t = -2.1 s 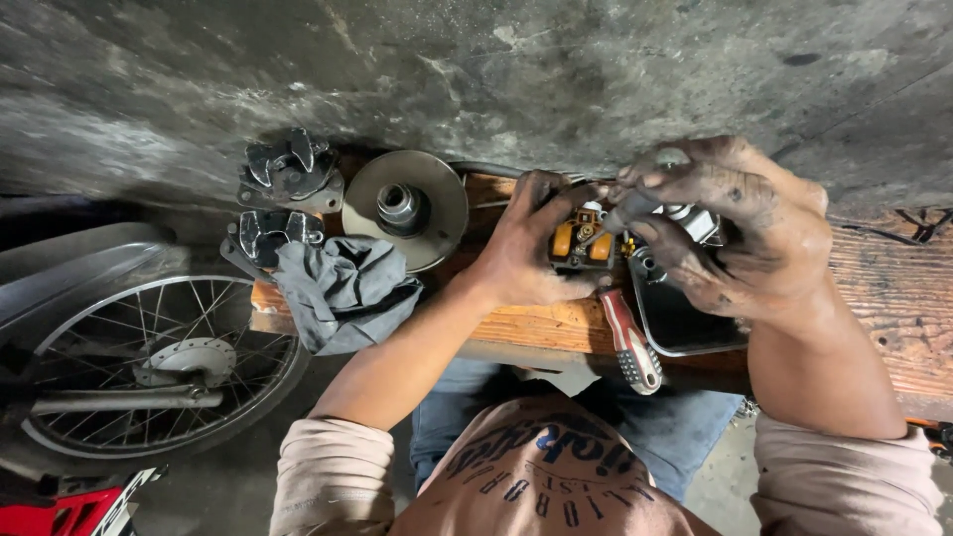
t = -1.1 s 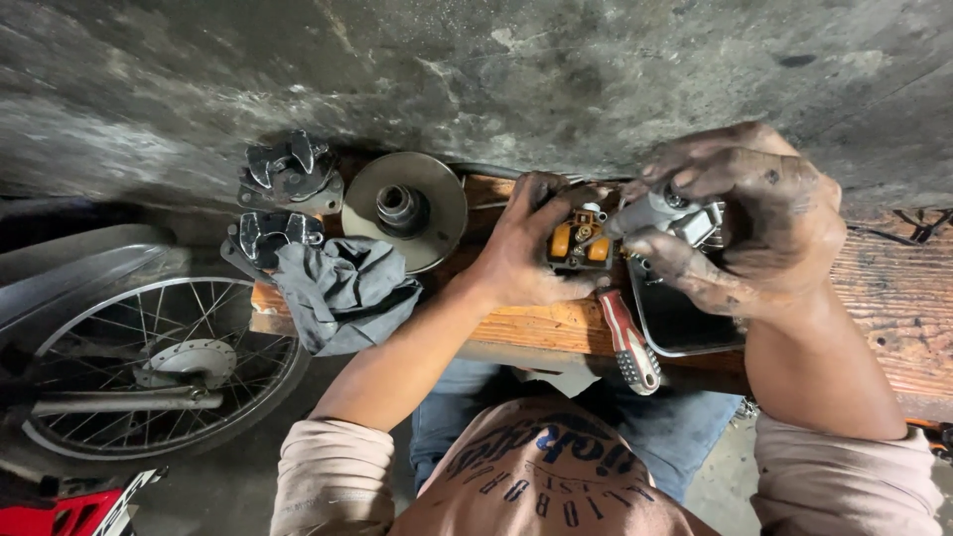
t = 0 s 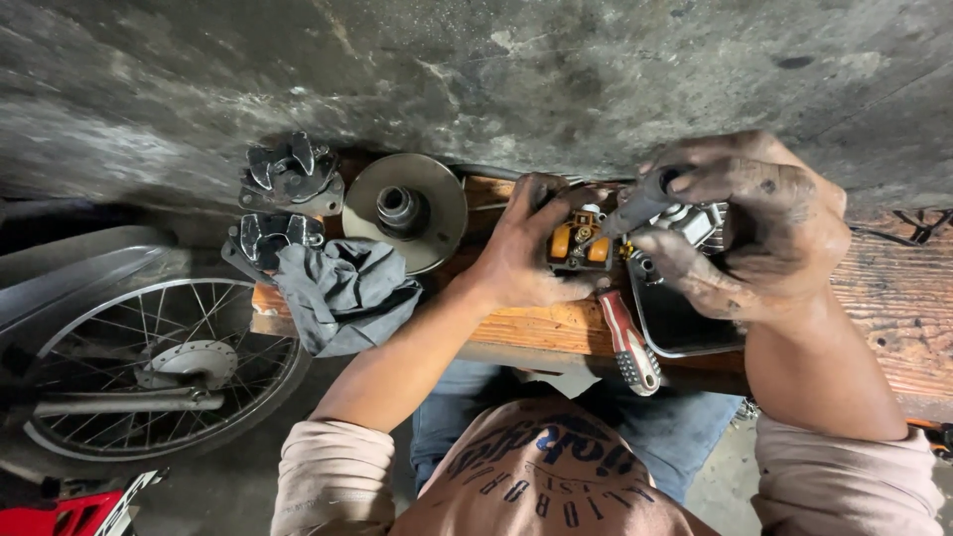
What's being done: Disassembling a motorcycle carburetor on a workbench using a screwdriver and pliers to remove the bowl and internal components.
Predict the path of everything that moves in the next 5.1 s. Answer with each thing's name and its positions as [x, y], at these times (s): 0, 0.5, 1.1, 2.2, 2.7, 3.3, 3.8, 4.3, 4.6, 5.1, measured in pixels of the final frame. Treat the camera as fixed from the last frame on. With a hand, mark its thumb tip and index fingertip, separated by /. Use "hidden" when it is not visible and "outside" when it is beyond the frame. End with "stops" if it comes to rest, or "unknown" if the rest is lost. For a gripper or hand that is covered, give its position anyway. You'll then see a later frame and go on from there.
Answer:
right hand: [642, 228]/[693, 192] [647, 217]/[674, 189] [638, 215]/[675, 176] [640, 220]/[680, 189] [645, 231]/[682, 202] [642, 225]/[670, 189] [648, 224]/[670, 194] [648, 225]/[674, 199] [647, 214]/[683, 194] [653, 212]/[703, 183]

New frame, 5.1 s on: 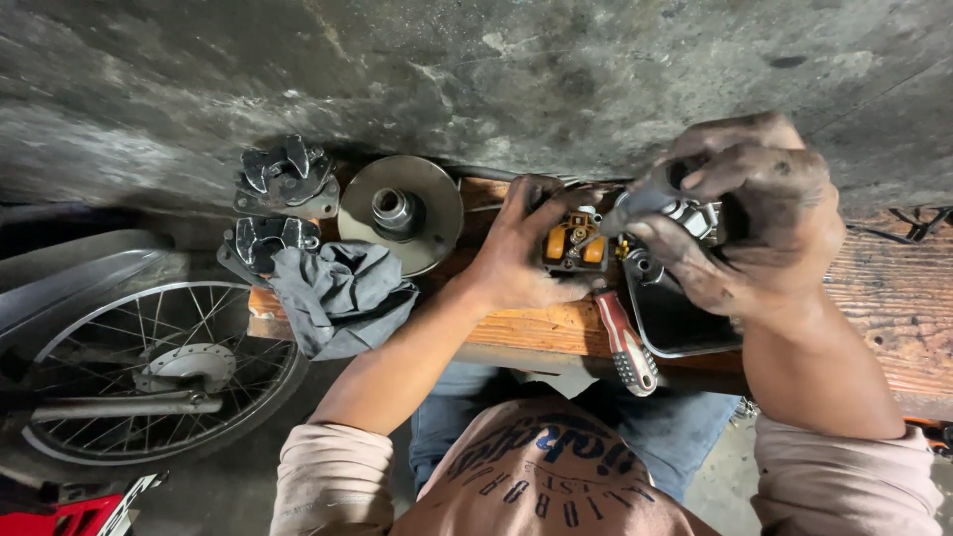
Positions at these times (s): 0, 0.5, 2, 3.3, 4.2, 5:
gray-handled screwdriver: [631, 205] [632, 208] [635, 213] [721, 201] [862, 220] [820, 212]
right hand: [649, 212]/[698, 183] [641, 214]/[691, 185] [641, 236]/[691, 196] [619, 227]/[598, 244] [727, 252]/[667, 240] [693, 232]/[650, 242]

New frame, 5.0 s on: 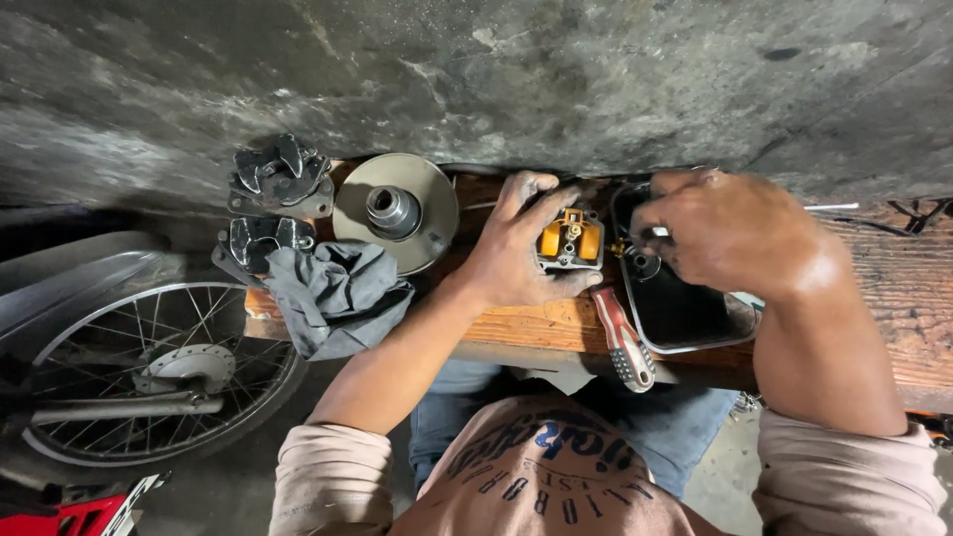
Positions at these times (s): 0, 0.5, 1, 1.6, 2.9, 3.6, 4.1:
gray-handled screwdriver: [812, 207] [804, 208] [797, 207] [797, 210] [763, 215] [755, 194] [747, 171]
right hand: [685, 228]/[643, 239] [648, 247]/[631, 227] [695, 242]/[629, 226] [676, 244]/[628, 227] [637, 271]/[628, 259] [667, 209]/[650, 165] [791, 170]/[826, 102]

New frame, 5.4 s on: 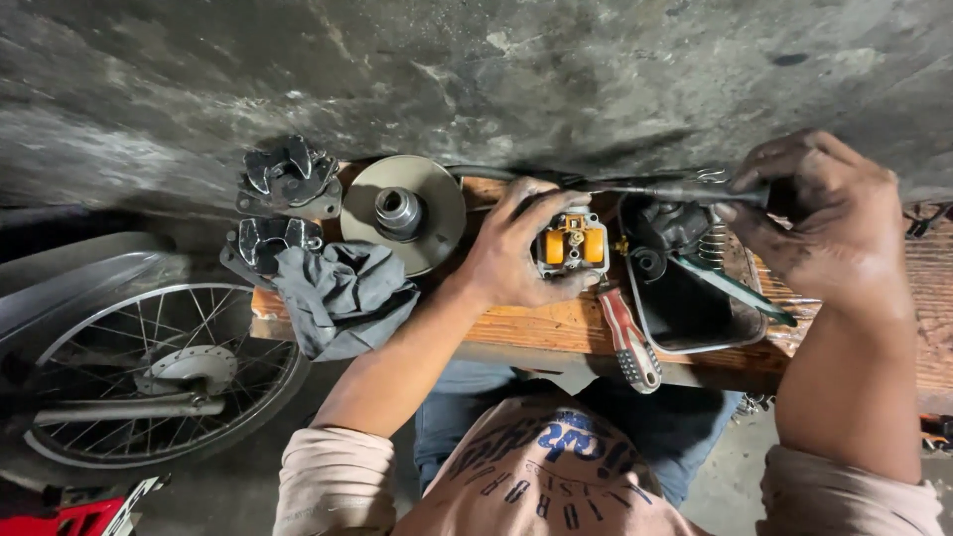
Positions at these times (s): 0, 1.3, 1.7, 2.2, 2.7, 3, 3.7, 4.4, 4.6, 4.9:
carburetor body with orange floats: [573, 246] [570, 260] [552, 262] [492, 220] [482, 214] [482, 211] [464, 202] [479, 201] [525, 219] [552, 237]
red-handled pliers: hidden hidden [592, 218] hidden hidden hidden [543, 213] [673, 206] [821, 170] [835, 154]
left hand: [587, 276]/[579, 197] [586, 289]/[578, 216] [561, 293]/[555, 217] [528, 252]/[487, 179] [515, 237]/[475, 171] [515, 232]/[472, 168] [499, 222]/[451, 159] [502, 226]/[466, 160] [553, 244]/[516, 177] [573, 261]/[548, 196]
right hand: [720, 202]/[744, 182] [738, 201]/[755, 169] [664, 207]/[668, 174] [583, 246]/[582, 226] [564, 245]/[566, 236] [584, 243]/[590, 242] [567, 242]/[545, 232] [657, 222]/[644, 212] [901, 294]/[918, 118] [830, 147]/[849, 128]

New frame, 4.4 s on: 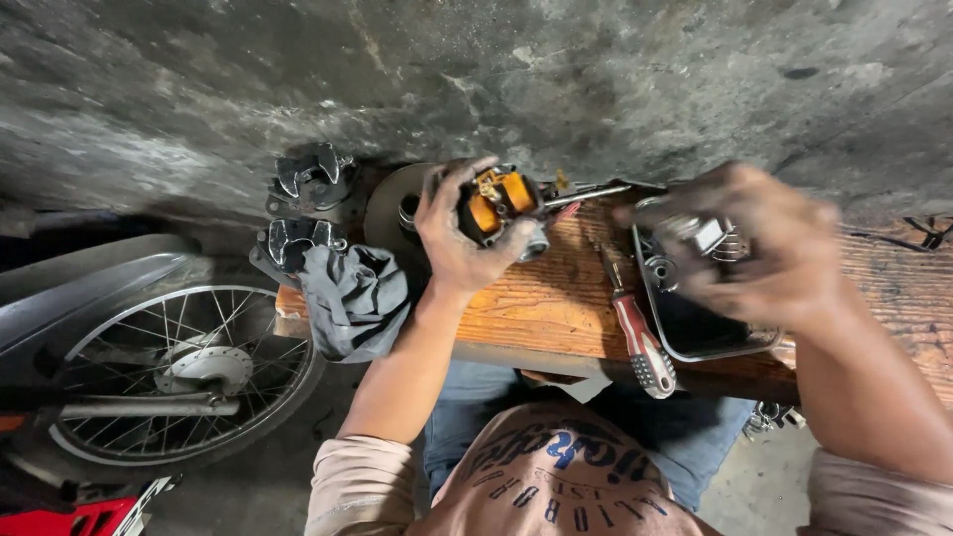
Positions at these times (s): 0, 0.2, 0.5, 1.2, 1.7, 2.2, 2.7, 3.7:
carburetor body with orange floats: [500, 204] [544, 222] [569, 240] [580, 247] [580, 244] [580, 242] [583, 248] [582, 256]
red-handled pliers: [688, 205] [827, 170] [841, 159] [707, 209] [735, 228] [707, 233] [655, 246] [636, 258]
left hand: [523, 228]/[489, 166] [570, 246]/[536, 182] [589, 263]/[566, 201] [597, 278]/[581, 214] [588, 281]/[569, 211] [581, 281]/[567, 206] [595, 281]/[593, 216] [598, 288]/[582, 212]
right hand: [671, 225]/[660, 215] [907, 291]/[919, 126] [838, 155]/[855, 137] [705, 247]/[694, 221] [703, 279]/[699, 262] [677, 300]/[687, 289] [674, 284]/[690, 263] [677, 299]/[684, 276]

